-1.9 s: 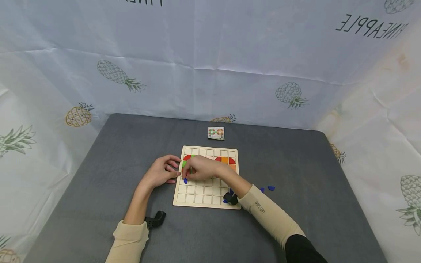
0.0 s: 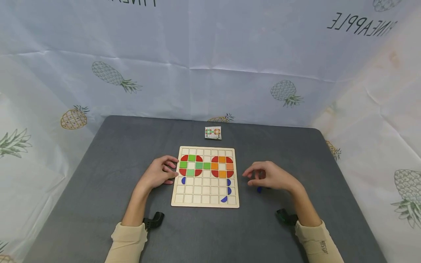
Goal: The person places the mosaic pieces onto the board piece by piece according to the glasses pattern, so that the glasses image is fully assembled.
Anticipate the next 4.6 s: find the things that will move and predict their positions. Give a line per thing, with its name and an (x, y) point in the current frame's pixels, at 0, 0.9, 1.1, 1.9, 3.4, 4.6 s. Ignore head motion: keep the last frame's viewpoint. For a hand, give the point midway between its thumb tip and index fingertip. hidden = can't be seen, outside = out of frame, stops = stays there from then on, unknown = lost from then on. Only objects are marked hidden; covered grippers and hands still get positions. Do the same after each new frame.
blue semicircle mosaic piece: (259, 190) (259, 189) (259, 189) (234, 182) (182, 188) (182, 190)
right hand: (247, 182) (261, 192) (261, 192) (234, 185) (180, 191) (188, 188)

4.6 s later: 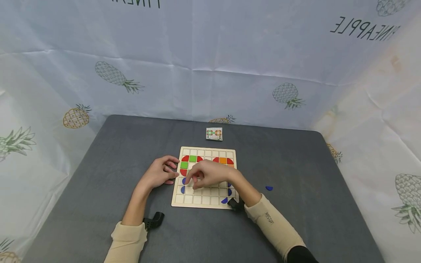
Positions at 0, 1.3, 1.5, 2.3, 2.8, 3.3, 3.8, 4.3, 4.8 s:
blue semicircle mosaic piece: (269, 188) (269, 188) (270, 189) (269, 188) (250, 184) (228, 184) (198, 192) (189, 199) (187, 198)
right hand: (189, 189) (261, 192) (266, 192) (271, 192) (251, 189) (228, 189) (197, 197) (187, 204) (185, 202)

